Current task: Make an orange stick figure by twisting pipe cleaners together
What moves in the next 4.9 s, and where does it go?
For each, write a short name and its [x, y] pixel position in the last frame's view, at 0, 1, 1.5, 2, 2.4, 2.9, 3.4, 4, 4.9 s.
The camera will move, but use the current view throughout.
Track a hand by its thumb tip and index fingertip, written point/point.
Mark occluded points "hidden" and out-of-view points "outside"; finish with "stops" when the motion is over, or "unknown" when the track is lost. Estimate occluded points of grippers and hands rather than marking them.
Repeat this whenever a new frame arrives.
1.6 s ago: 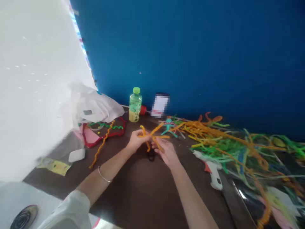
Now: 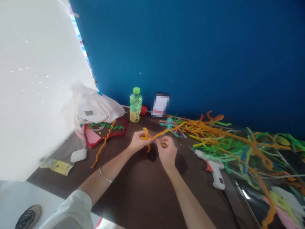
right hand: [158, 139]/[159, 139] [157, 140]/[155, 140] [158, 142]/[152, 140] [157, 144]/[151, 142] [158, 143]/[154, 140] [159, 137]/[157, 144] [158, 144]/[157, 140] [161, 140]/[158, 138] [157, 143]/[156, 139]

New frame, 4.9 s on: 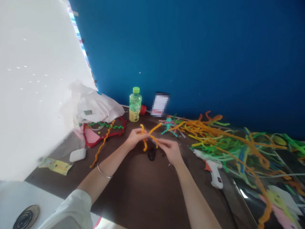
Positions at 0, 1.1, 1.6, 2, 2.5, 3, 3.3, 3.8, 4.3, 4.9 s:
orange pipe cleaner stick figure: [147, 135] [147, 135] [149, 136] [152, 131] [143, 134] stops
left hand: [149, 135]/[146, 134] [149, 135]/[146, 134] [152, 139]/[149, 137] [142, 133]/[148, 130] [151, 136]/[151, 134] stops
right hand: [157, 142]/[155, 139] [157, 145]/[152, 140] [162, 136]/[160, 144] [163, 135]/[161, 137] [157, 140]/[159, 135] [157, 143]/[153, 137] [156, 140]/[153, 140] [154, 141]/[152, 139] [155, 144]/[151, 139] [157, 137]/[154, 142]

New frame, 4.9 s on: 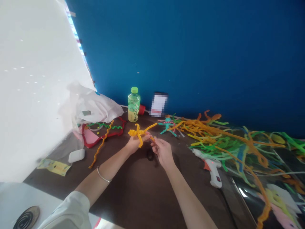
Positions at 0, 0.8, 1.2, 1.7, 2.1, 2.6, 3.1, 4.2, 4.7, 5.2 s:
orange pipe cleaner stick figure: [141, 132] [138, 132] [139, 132] [138, 132] [139, 132] [138, 132] [140, 134] [139, 133] [151, 130] [155, 136]
left hand: [148, 136]/[148, 133] [150, 137]/[148, 134] [150, 138]/[148, 135] [149, 137]/[148, 133] [149, 138]/[148, 134] [150, 138]/[148, 135] [151, 140]/[149, 137] [150, 139]/[149, 136] [150, 138]/[154, 139] [152, 142]/[152, 145]
right hand: [156, 137]/[153, 142] [157, 144]/[153, 138] [155, 138]/[155, 145] [153, 141]/[155, 137] [156, 143]/[155, 136] [156, 138]/[154, 142] [157, 138]/[157, 143] [155, 138]/[157, 144] [168, 135]/[163, 135] [155, 140]/[154, 137]

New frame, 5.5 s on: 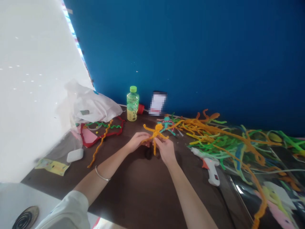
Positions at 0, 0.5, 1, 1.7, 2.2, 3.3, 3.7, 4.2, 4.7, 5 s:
orange pipe cleaner stick figure: [155, 134] [158, 133] [161, 133] [160, 133] [159, 134] [146, 130] [145, 127] [143, 127] [143, 126] [140, 128]
left hand: [150, 137]/[151, 138] [152, 144]/[152, 137] [150, 140]/[153, 136] [146, 131]/[147, 130] [142, 127]/[148, 132] [147, 132]/[149, 134] [145, 132]/[146, 129] [145, 134]/[145, 127] [144, 130]/[145, 126] [145, 131]/[145, 127]
right hand: [155, 138]/[154, 136] [157, 136]/[158, 137] [159, 134]/[158, 136] [159, 135]/[158, 135] [157, 136]/[156, 136] [155, 142]/[153, 142] [164, 135]/[162, 134] [158, 137]/[155, 138] [158, 138]/[158, 136] [159, 136]/[159, 136]

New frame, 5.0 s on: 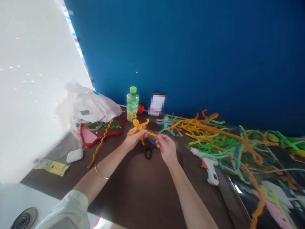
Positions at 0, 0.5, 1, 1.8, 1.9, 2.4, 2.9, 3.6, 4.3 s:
orange pipe cleaner stick figure: [140, 128] [142, 128] [162, 120] [159, 127] [159, 121] [162, 123] [161, 122] [160, 123] [157, 121]
left hand: [144, 131]/[145, 127] [146, 133]/[146, 129] [150, 137]/[151, 133] [148, 134]/[149, 133] stops

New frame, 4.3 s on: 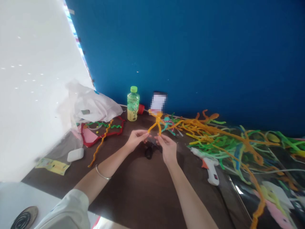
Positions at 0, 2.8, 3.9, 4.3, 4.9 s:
orange pipe cleaner stick figure: [158, 121] outside stops
bunch of green, blue and orange pipe cleaners: [239, 153] [239, 153] [242, 152] [278, 153] [272, 168]
left hand: [149, 134]/[150, 133] [141, 132]/[143, 132] [143, 134]/[145, 134] stops
right hand: [158, 137]/[158, 134] [245, 170]/[253, 176] [238, 146]/[241, 148] [289, 151]/[291, 147] outside/[298, 161]

